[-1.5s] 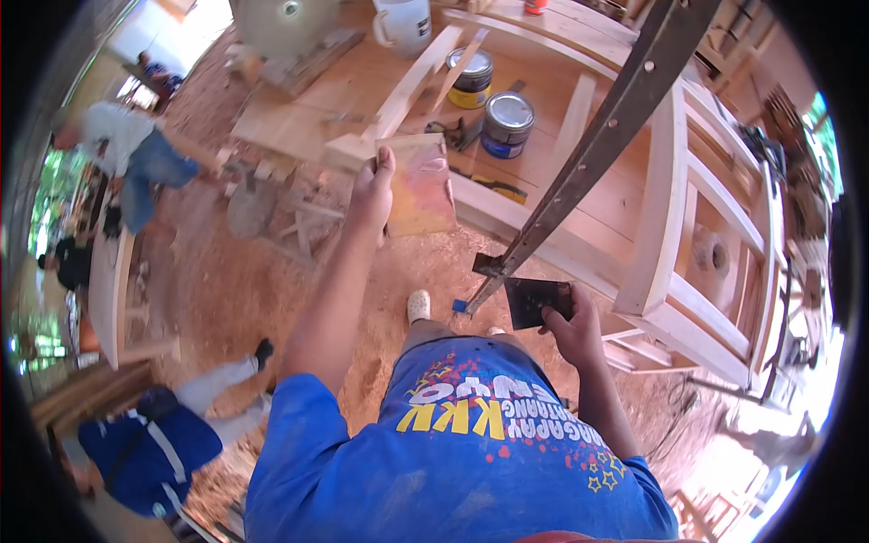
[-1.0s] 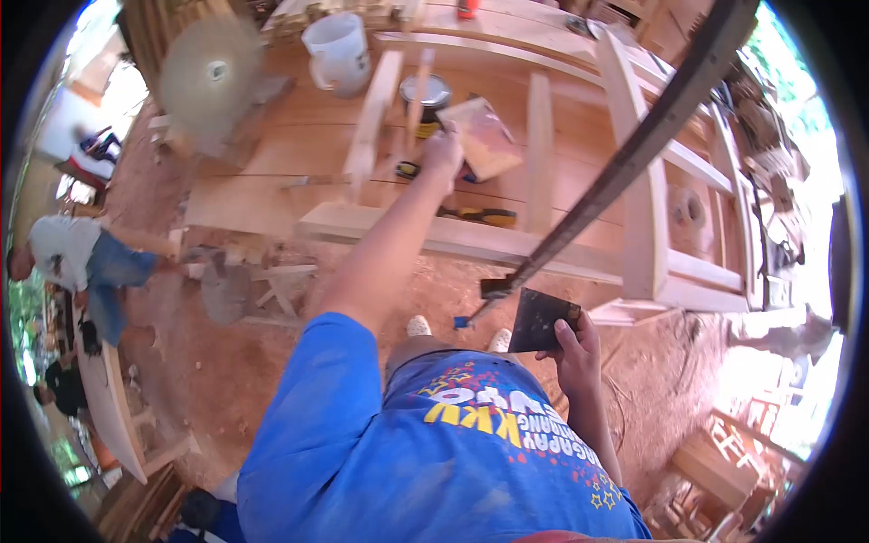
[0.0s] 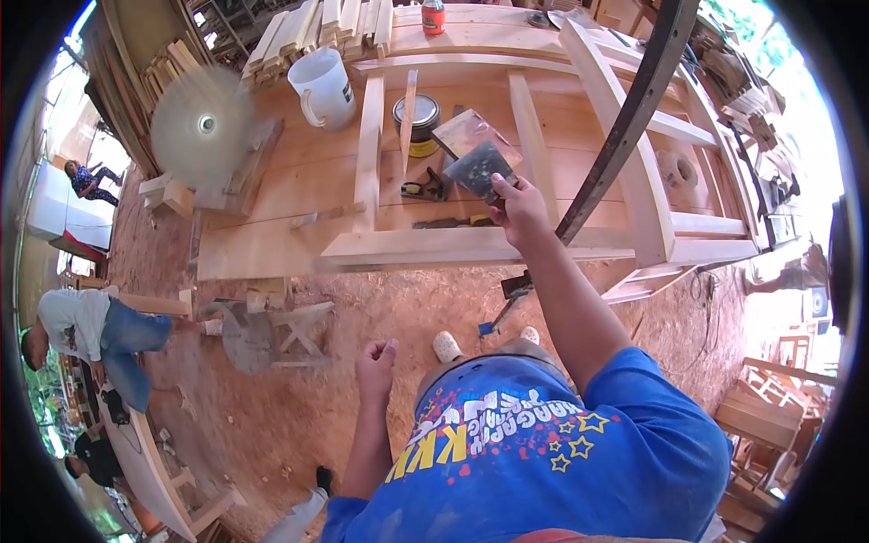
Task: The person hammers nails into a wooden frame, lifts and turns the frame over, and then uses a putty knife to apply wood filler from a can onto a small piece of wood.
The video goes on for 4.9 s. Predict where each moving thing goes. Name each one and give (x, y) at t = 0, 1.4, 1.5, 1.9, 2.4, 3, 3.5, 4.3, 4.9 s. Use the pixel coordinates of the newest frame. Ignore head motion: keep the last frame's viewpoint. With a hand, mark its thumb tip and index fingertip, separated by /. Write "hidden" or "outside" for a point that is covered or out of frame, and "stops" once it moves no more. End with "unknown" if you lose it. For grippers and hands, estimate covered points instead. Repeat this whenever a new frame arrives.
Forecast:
flat black putty scraper: (479, 171) (502, 168) (502, 168) (502, 168) (502, 168) (502, 168) hidden hidden hidden
claw hammer: hidden (750, 226) (750, 226) (750, 226) (750, 226) (734, 219) (769, 172) (628, 222) (598, 235)
small metal nail: hidden hidden hidden hidden hidden (765, 207) (730, 237) (634, 300) (625, 309)
left hand: (393, 342)/(394, 347) (728, 229)/(719, 229) (741, 209)/(734, 206) (692, 171)/(692, 171) (686, 178)/(686, 178) (746, 195)/(740, 187) (645, 322)/(634, 319) (628, 263)/(631, 256) (630, 263)/(632, 257)
right hand: (494, 175)/(496, 180) (729, 307)/(726, 306) (742, 298)/(740, 299) (743, 295)/(741, 297) (762, 267)/(760, 270) (734, 222)/(731, 206) (765, 166)/(762, 162) (650, 226)/(619, 220) (620, 238)/(587, 235)

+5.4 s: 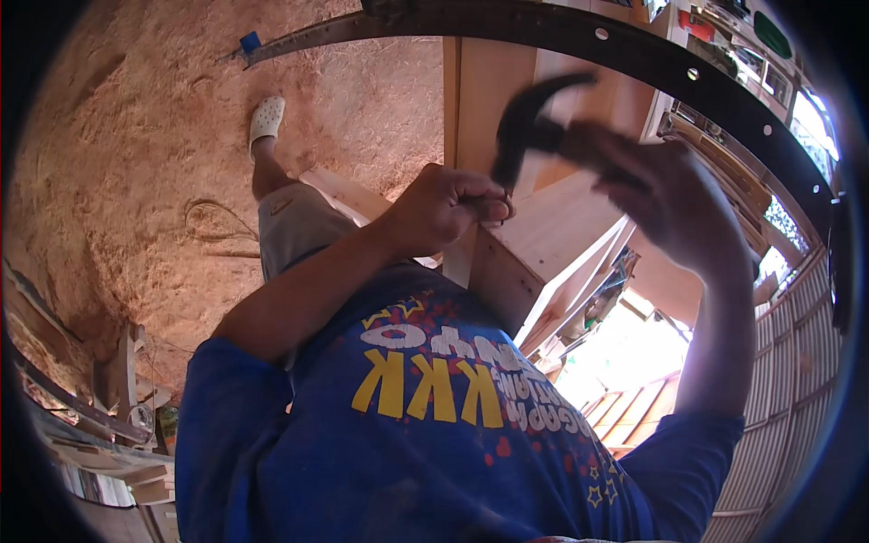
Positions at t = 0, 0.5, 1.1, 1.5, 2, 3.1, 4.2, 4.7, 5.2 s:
claw hammer: (577, 143) (599, 125) (752, 132) (772, 164) (628, 127) (761, 156) (560, 189) (624, 139) (666, 294)
small metal nail: (504, 210) (509, 208) (493, 242) (493, 242) (493, 242) (493, 242) (493, 242) (493, 242) hidden
left hand: (499, 213)/(503, 211) (497, 225)/(499, 211) (488, 289)/(493, 245) (476, 296)/(488, 245) (472, 297)/(489, 247) (474, 301)/(495, 248) (471, 297)/(497, 242) (476, 297)/(499, 245) (478, 285)/(488, 257)
right hand: (606, 182)/(592, 118) (623, 165)/(612, 107) (712, 91)/(712, 62) (741, 133)/(739, 118) (635, 207)/(630, 162) (736, 145)/(738, 112) (593, 222)/(566, 165) (626, 205)/(619, 127) (639, 319)/(687, 277)

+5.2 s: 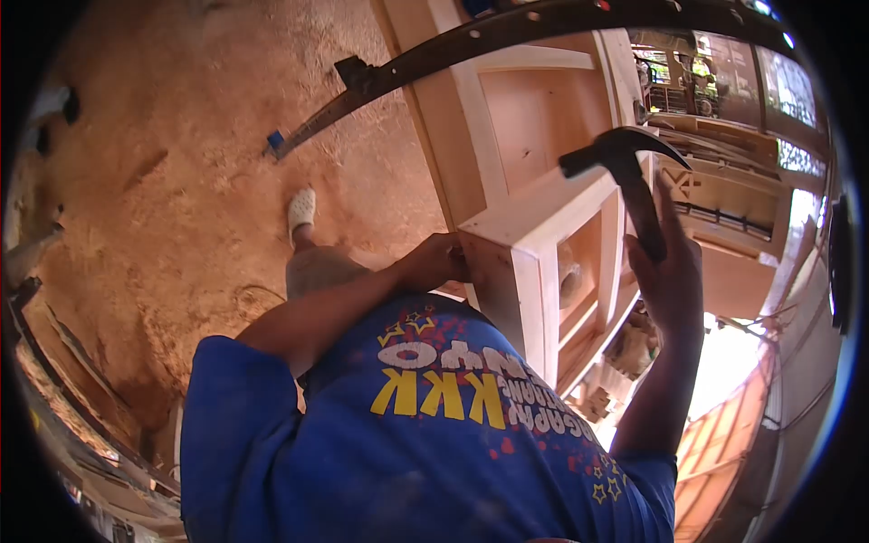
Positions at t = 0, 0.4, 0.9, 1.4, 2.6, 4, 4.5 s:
claw hammer: (638, 204) (636, 380) (541, 403) (510, 383) hidden hidden hidden
left hand: (479, 274)/(487, 254) (488, 319)/(460, 259) (506, 406)/(495, 409) (431, 425)/(437, 420) outside/(337, 542) outside/(299, 503) (406, 481)/(411, 463)
right hand: (631, 244)/(650, 179) (631, 379)/(646, 364) (564, 405)/(562, 406) (540, 369)/(544, 364) (316, 489)/(290, 426) outside (504, 360)/(507, 353)

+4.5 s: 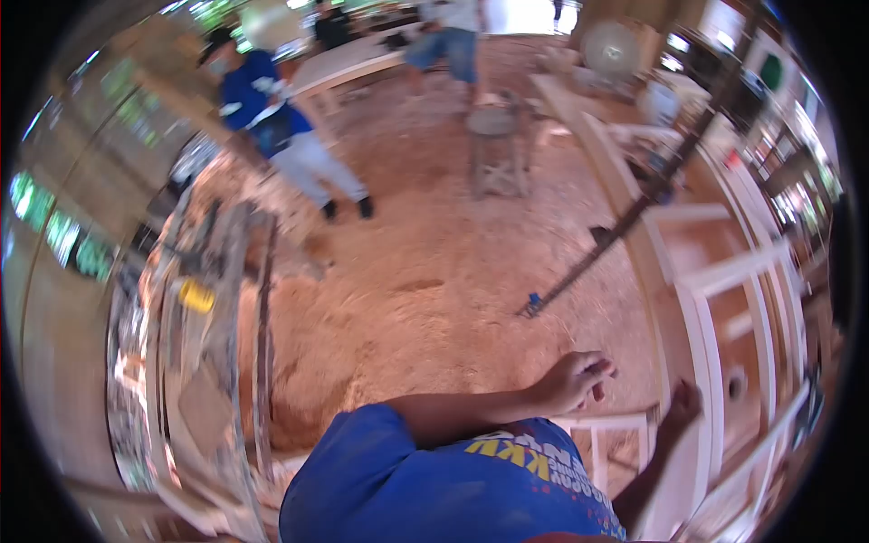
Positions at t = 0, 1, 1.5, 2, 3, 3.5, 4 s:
left hand: (608, 363)/(610, 376) (662, 340)/(659, 355) (667, 340)/(667, 332) (696, 426)/(716, 393) (683, 482)/(724, 465) (681, 484)/(723, 462) (689, 479)/(727, 461)
right hand: (679, 387)/(681, 383) (714, 366)/(714, 363) (705, 378)/(708, 376) (727, 534)/(725, 535) (698, 523)/(693, 524) stops

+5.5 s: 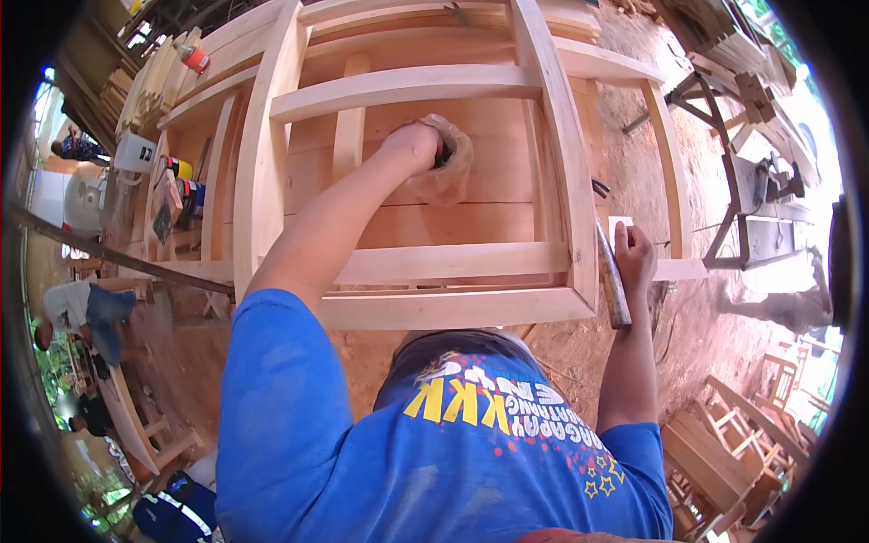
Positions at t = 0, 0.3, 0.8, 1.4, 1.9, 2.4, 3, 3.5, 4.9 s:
claw hammer: (608, 265) (608, 265) (608, 265) (617, 248) (644, 304) (637, 302) (637, 309) (666, 299) (738, 405)
small metal nail: hidden hidden hidden (539, 249) (563, 251) (561, 250) (560, 250) (564, 249) (568, 249)
left hand: (422, 156)/(432, 155) (428, 149)/(433, 144) (443, 141)/(441, 137) (548, 259)/(553, 238) (568, 265)/(562, 248) (563, 262)/(555, 255) stops
right hand: (621, 225)/(622, 236) (621, 224)/(623, 237) (622, 226)/(622, 238) (600, 229)/(601, 220) (632, 339)/(653, 296) (627, 340)/(646, 296) (633, 337)/(651, 295) (651, 340)/(680, 298) (742, 393)/(749, 368)

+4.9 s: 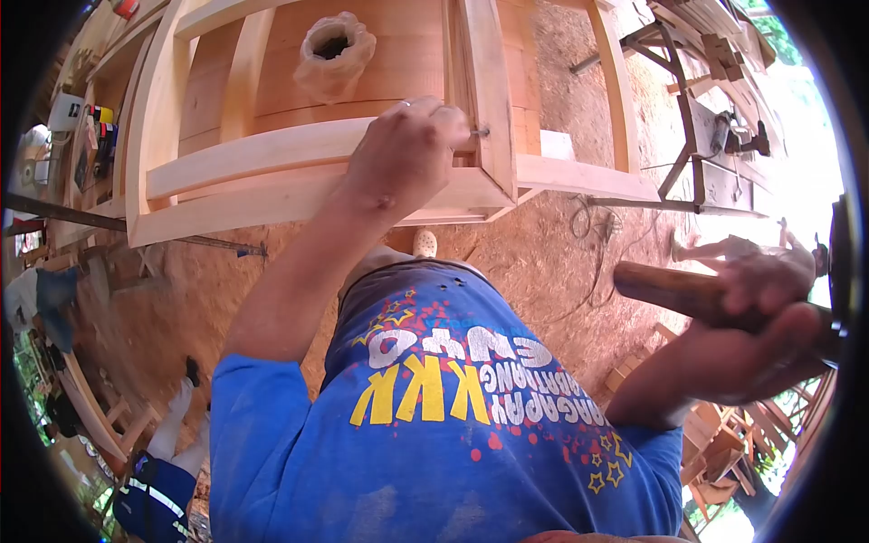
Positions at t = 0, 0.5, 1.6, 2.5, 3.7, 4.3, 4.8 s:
claw hammer: (754, 305) (640, 172) (618, 168) (531, 165) (557, 159) (563, 128) (537, 88)
left hand: (461, 132)/(452, 131) (463, 126)/(457, 126) (454, 113)/(447, 111) (377, 52)/(379, 45) (293, 135)/(281, 148) (301, 123)/(270, 158) (230, 44)/(229, 28)
right hand: (749, 294)/(751, 259) (611, 224)/(649, 169) (601, 215)/(630, 166) (537, 179)/(541, 153) (582, 208)/(582, 164) (585, 158)/(586, 132) (571, 108)/(579, 100)

